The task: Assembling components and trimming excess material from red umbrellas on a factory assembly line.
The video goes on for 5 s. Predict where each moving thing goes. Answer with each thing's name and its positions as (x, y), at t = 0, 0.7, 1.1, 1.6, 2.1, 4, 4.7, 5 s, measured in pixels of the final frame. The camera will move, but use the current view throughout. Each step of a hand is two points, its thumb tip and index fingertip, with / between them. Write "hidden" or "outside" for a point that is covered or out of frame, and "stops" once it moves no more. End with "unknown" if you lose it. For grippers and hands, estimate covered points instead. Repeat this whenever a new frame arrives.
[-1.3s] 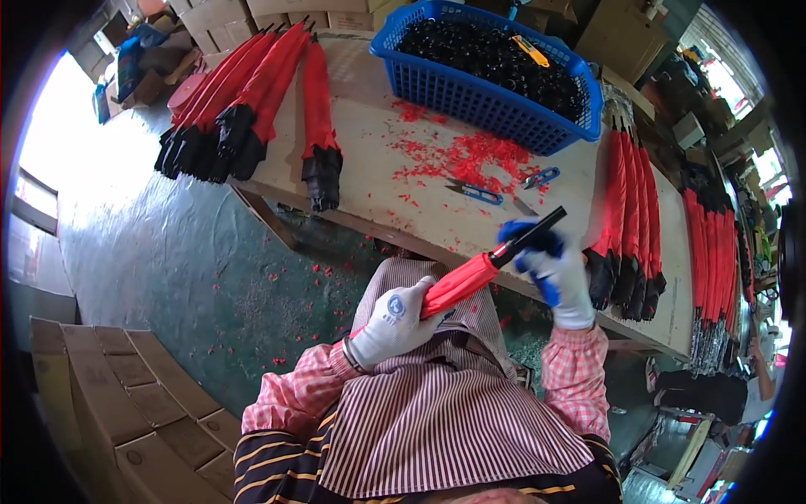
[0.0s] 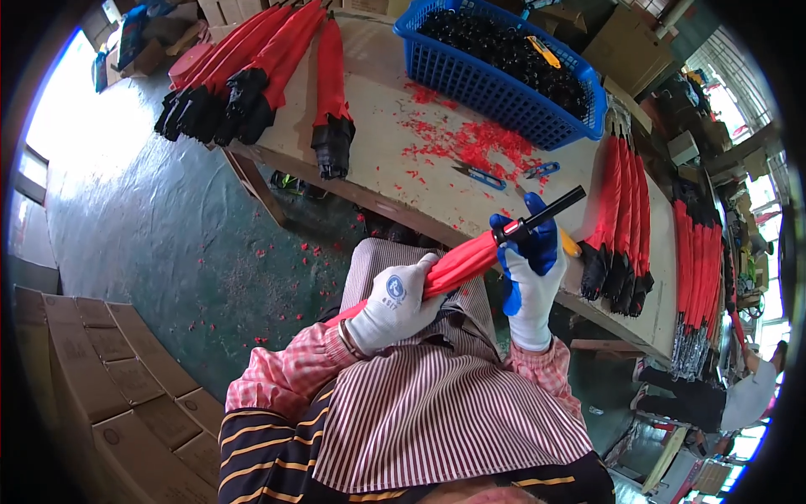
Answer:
red folded umbrella with black trim: (426, 285) (451, 288) (477, 355) (469, 305) (469, 274) (476, 298) (652, 185) (661, 224)
left hand: (443, 306)/(439, 268) (445, 314)/(453, 302) (458, 360)/(473, 356) (477, 321)/(472, 286) (457, 289)/(451, 263) (469, 310)/(461, 291) (620, 167)/(618, 131) (444, 147)/(438, 122)
right hand: (508, 254)/(530, 212) (554, 266)/(551, 202) (587, 351)/(573, 232) (544, 285)/(551, 228) (539, 244)/(555, 198) (543, 281)/(549, 249) (596, 274)/(613, 248) (654, 247)/(666, 238)

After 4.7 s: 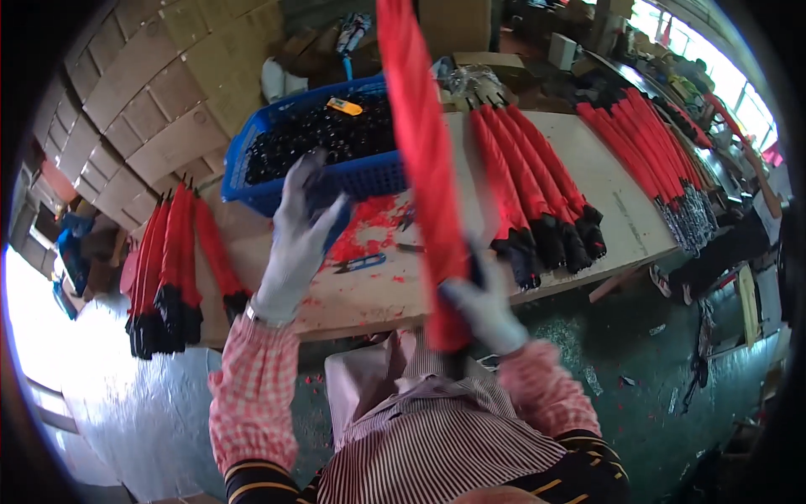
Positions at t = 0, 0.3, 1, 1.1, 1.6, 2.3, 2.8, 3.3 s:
red folded umbrella with black trim: (424, 164) (530, 157) (520, 166) (520, 166) (520, 166) (520, 166) hidden hidden
red folded umbrella with black trim: (217, 258) (217, 258) (221, 266) (227, 260) (289, 290) (360, 415) (385, 411) (382, 409)
yellow-handled knife: (452, 251) (452, 251) (452, 251) (452, 251) (452, 251) (443, 246) (407, 312) (404, 323)
left hand: (342, 207)/(324, 174) (279, 276)/(264, 262) (252, 315)/(226, 315) (244, 313)/(229, 317) (293, 477)/(280, 431) (321, 377)/(337, 371) (356, 373)/(352, 358) (357, 386)/(362, 368)
right hand: (446, 295)/(463, 247) (555, 177)/(562, 156) (560, 190)/(567, 176) (558, 180)/(565, 163) (285, 366)/(265, 327) (441, 269)/(445, 245) (393, 324)/(385, 309) (386, 338)/(378, 323)

